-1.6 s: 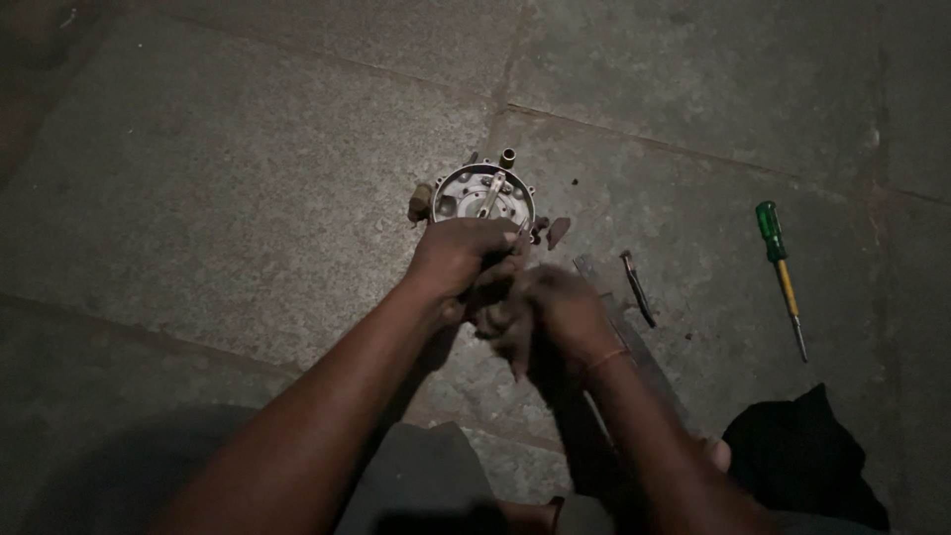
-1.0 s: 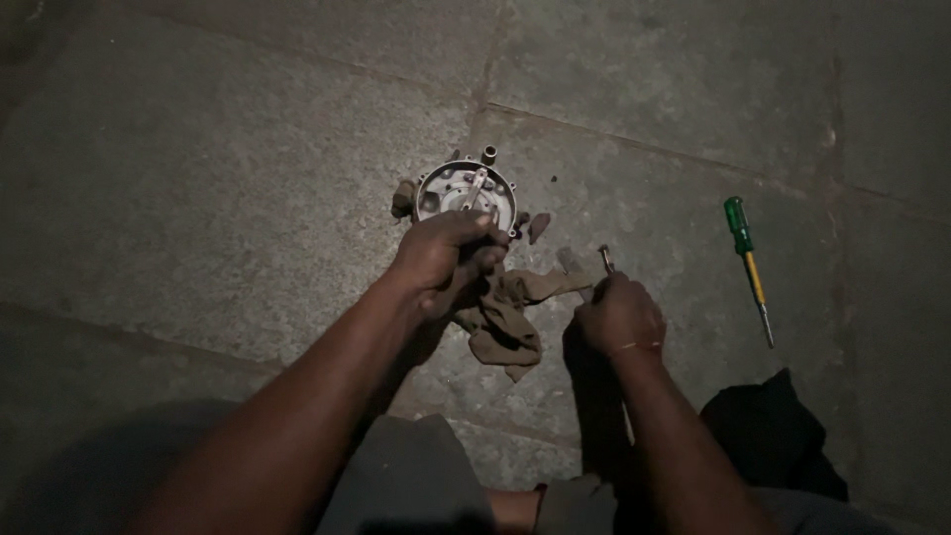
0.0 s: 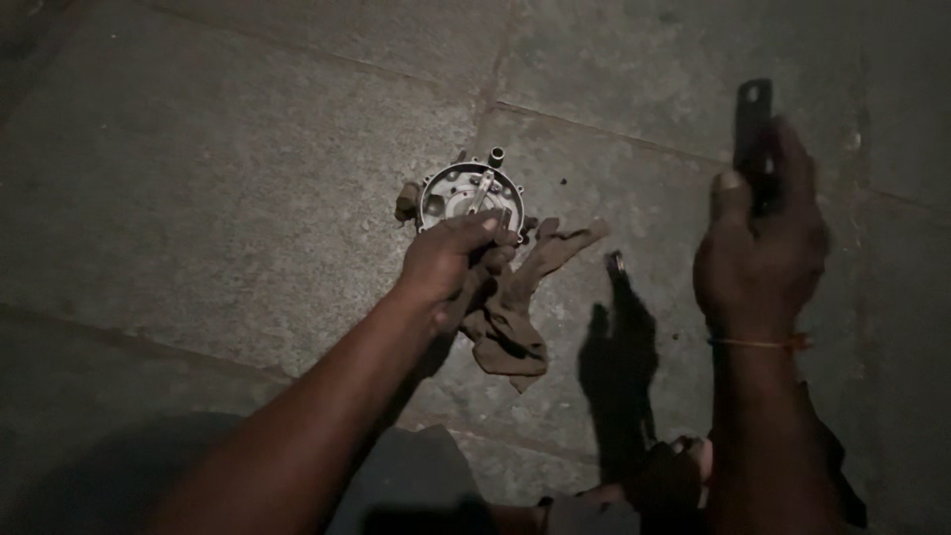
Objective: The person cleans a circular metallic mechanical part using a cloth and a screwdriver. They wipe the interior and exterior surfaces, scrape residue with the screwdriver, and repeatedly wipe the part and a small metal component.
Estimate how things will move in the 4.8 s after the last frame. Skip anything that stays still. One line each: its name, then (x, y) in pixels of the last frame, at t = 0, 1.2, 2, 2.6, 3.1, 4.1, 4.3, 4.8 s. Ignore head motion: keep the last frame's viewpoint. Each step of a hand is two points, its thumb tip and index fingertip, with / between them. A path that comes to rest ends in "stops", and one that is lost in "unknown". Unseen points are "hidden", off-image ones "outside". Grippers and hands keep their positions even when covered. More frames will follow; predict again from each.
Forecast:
flat hacksaw blade: (753, 141) (508, 216) (499, 217) (533, 202) (513, 217) (503, 209) (490, 219) (499, 217)
small metal lever: (502, 226) (505, 247) (493, 240) (514, 225) (516, 258) hidden hidden hidden
right hand: (725, 188)/(761, 130) (526, 255)/(522, 212) (526, 251)/(528, 208) (552, 235)/(557, 195) (536, 248)/(534, 201) (523, 246)/(523, 201) stops

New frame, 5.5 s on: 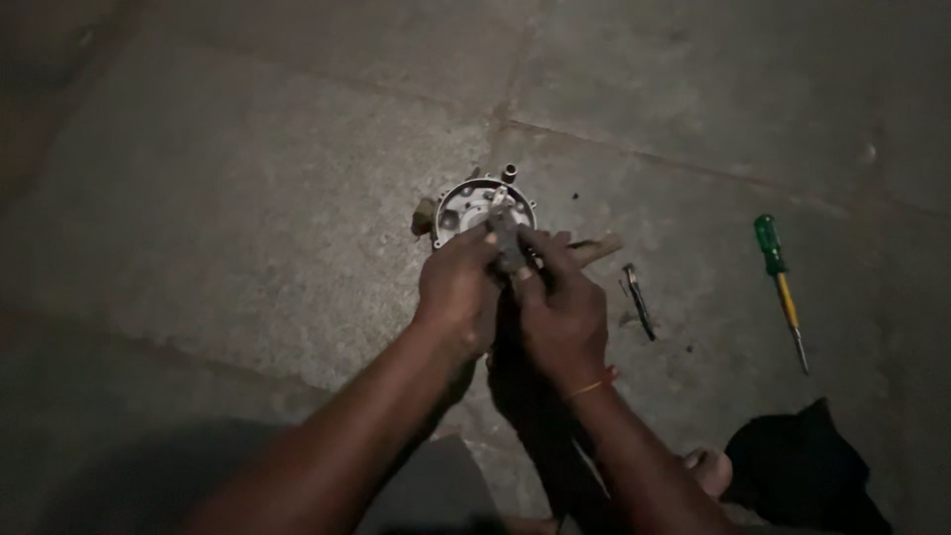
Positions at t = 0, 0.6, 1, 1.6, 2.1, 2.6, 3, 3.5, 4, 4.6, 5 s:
flat hacksaw blade: (508, 242) (523, 230) (525, 228) (522, 224) (521, 228) (535, 219) (519, 231) (526, 226) (530, 226) (507, 235) (549, 218)
small metal lever: hidden (493, 224) (498, 219) hidden hidden (511, 226) hidden hidden hidden hidden (511, 232)
left hand: (509, 237)/(522, 223) (483, 225)/(495, 209) (488, 219)/(496, 215) (501, 234)/(510, 246) (503, 236)/(513, 240) (504, 231)/(509, 239) (506, 240)/(515, 247) (505, 246)/(519, 252) (510, 244)/(517, 253) (501, 239)/(505, 245) (501, 222)/(505, 223)
right hand: (531, 266)/(536, 226) (536, 262)/(541, 222) (536, 258)/(545, 219) (532, 258)/(536, 215) (532, 261)/(536, 221) (540, 252)/(550, 208) (530, 260)/(534, 215) (531, 257)/(536, 217) (540, 257)/(544, 216) (525, 266)/(529, 225) (552, 251)/(559, 224)

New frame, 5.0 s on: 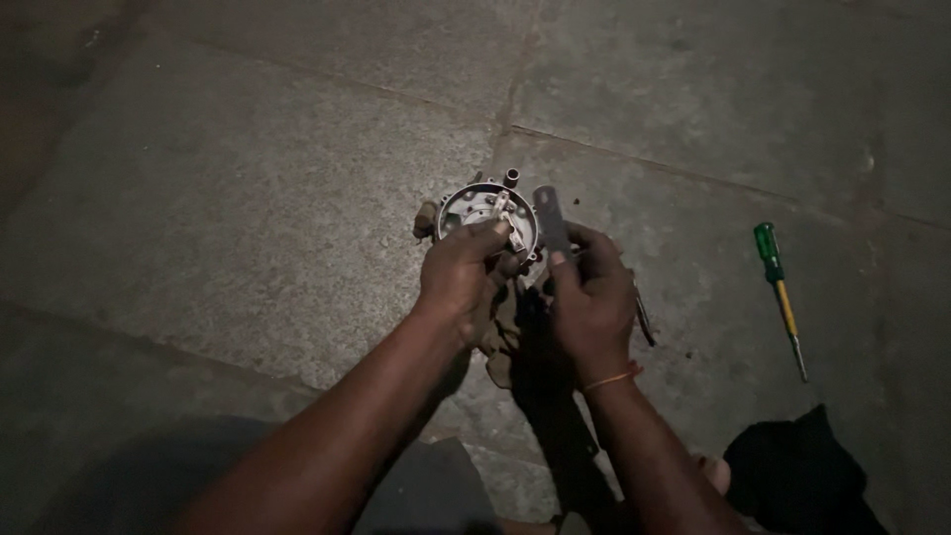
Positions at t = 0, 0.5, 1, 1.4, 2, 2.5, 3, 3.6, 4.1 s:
flat hacksaw blade: (553, 223) (531, 231) (535, 226) (537, 225) (502, 243) (501, 244) (511, 240) (569, 220) (587, 281)
left hand: (504, 226)/(509, 227) (510, 228)/(513, 232) (518, 224)/(530, 226) (513, 234)/(520, 235) (503, 242)/(510, 235) (503, 245)/(512, 234) (495, 237)/(502, 228) (495, 213)/(498, 209) (516, 229)/(519, 218)
right hand: (556, 256)/(563, 229) (540, 262)/(549, 224) (542, 259)/(550, 222) (542, 255)/(551, 219) (527, 268)/(532, 224) (526, 273)/(531, 233) (523, 276)/(527, 234) (565, 255)/(572, 225) (583, 284)/(601, 287)

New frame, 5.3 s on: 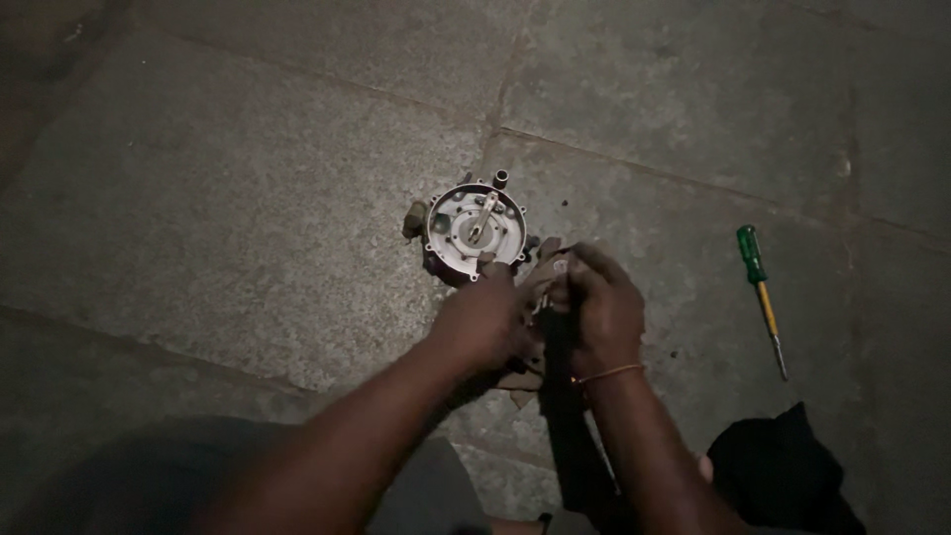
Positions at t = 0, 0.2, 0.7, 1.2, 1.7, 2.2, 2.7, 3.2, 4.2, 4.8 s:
brown rag: (529, 320) (531, 317) (535, 301) (506, 268) (516, 272) (527, 267) (519, 258) (512, 255) (476, 263) (497, 267)
small metal lever: (553, 279) (558, 277) (555, 273) (551, 270) (547, 266) hidden hidden hidden (541, 248) (539, 248)
left hand: (533, 328)/(526, 295) (514, 314)/(504, 289) (537, 275)/(533, 270) (476, 250)/(492, 261) (502, 244)/(517, 246) (532, 275)/(534, 245) (513, 250)/(510, 249) (516, 262)/(518, 242) (463, 213)/(475, 228) (493, 241)/(513, 238)
right hand: (575, 271)/(574, 248) (568, 280)/(572, 265) (546, 277)/(532, 261) (566, 265)/(550, 251) (565, 259)/(545, 261) (553, 257)/(533, 266) (519, 272)/(500, 267) (531, 270)/(522, 254) (554, 263)/(543, 244) (549, 257)/(544, 244)

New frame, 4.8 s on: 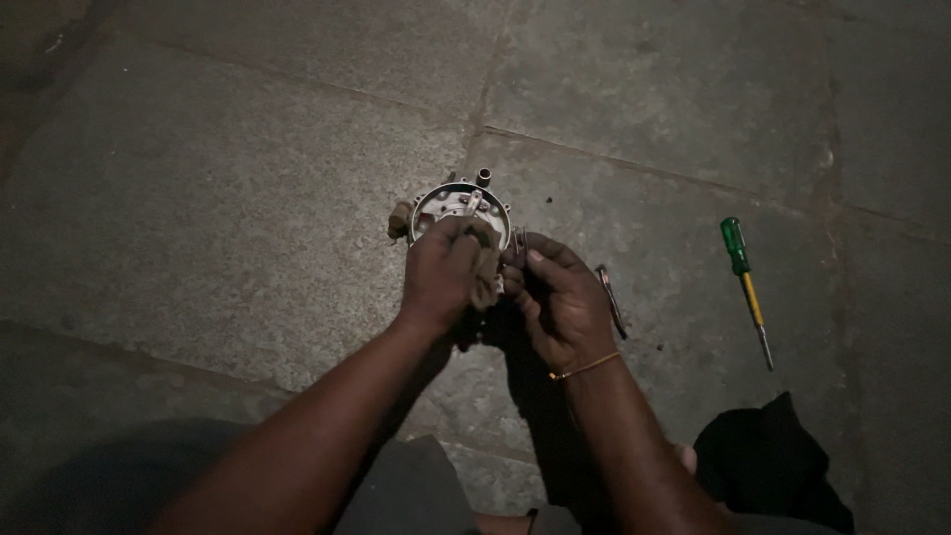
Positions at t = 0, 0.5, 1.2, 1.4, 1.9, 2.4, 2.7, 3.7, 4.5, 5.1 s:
brown rag: (481, 265) (499, 269) (447, 302) (433, 311) stops
small metal lever: (522, 244) (530, 247) (521, 253) (519, 279) (530, 272) (529, 291) stops
green and yellow screwdriver: (747, 284) (747, 284) (747, 284) (747, 284) (747, 284) (747, 284) (739, 281) (688, 241) (597, 253) (608, 256)
left hand: (475, 239)/(495, 235) (509, 268)/(507, 226) (518, 273)/(506, 265) (511, 296)/(507, 284) (530, 291)/(516, 279) (529, 308)/(517, 294) (535, 311)/(522, 302) stops
right hand: (532, 253)/(527, 240) (535, 258)/(538, 226) (534, 257)/(534, 236) (637, 243)/(635, 228) (520, 335)/(531, 311) (713, 275)/(734, 269) (740, 315)/(757, 320) (616, 254)/(636, 248) (548, 276)/(568, 270) (559, 273)/(579, 271)

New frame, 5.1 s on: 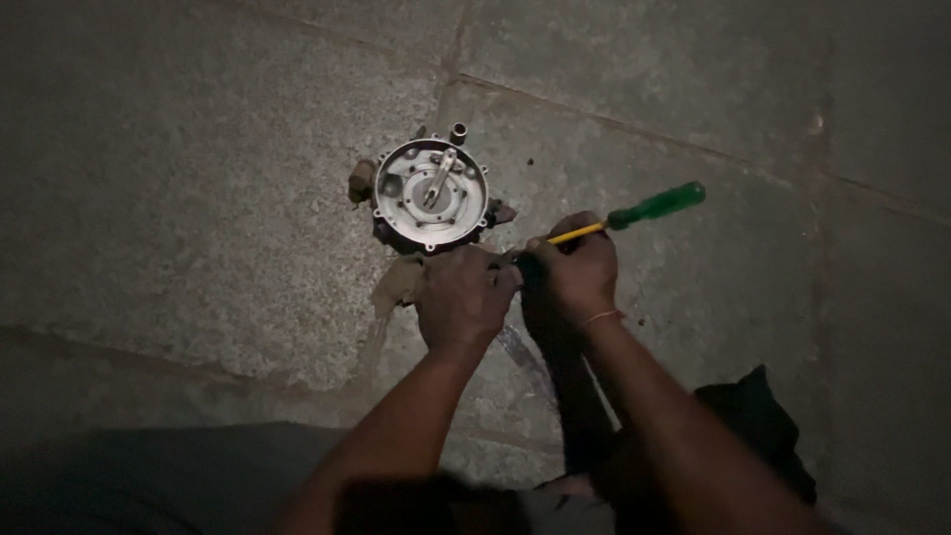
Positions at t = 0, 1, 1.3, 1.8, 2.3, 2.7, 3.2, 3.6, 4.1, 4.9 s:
small metal lever: (508, 259) (508, 256) (513, 259) (518, 260) (517, 262) (510, 256) (505, 252) (507, 250) (541, 247) (527, 243)
green and yellow screwdriver: (602, 226) (582, 218) (659, 217) (674, 247) stops
black cloth: (755, 421) (755, 421) (755, 421) (755, 421) (755, 421) (728, 431) (779, 463) (822, 489) stops
small brown sandpaper scrap: hidden hidden hidden hidden hidden (685, 395) (685, 395) (677, 396) (751, 311) (535, 251)
left hand: (516, 276)/(494, 267) (507, 266)/(493, 271) (510, 273)/(500, 271) (508, 266)/(497, 260) (513, 273)/(499, 262) (516, 273)/(497, 263) (502, 263)/(486, 257) (503, 274)/(489, 260) (526, 247)/(526, 236) (516, 221)/(536, 223)
right hand: (538, 239)/(560, 237) (526, 237)/(547, 232) (579, 227)/(600, 220) (631, 276)/(643, 278) (687, 307)/(686, 290) (715, 436)/(734, 411) (762, 448)/(797, 451) (677, 394)/(692, 400) (759, 310)/(757, 294) (542, 265)/(540, 264)

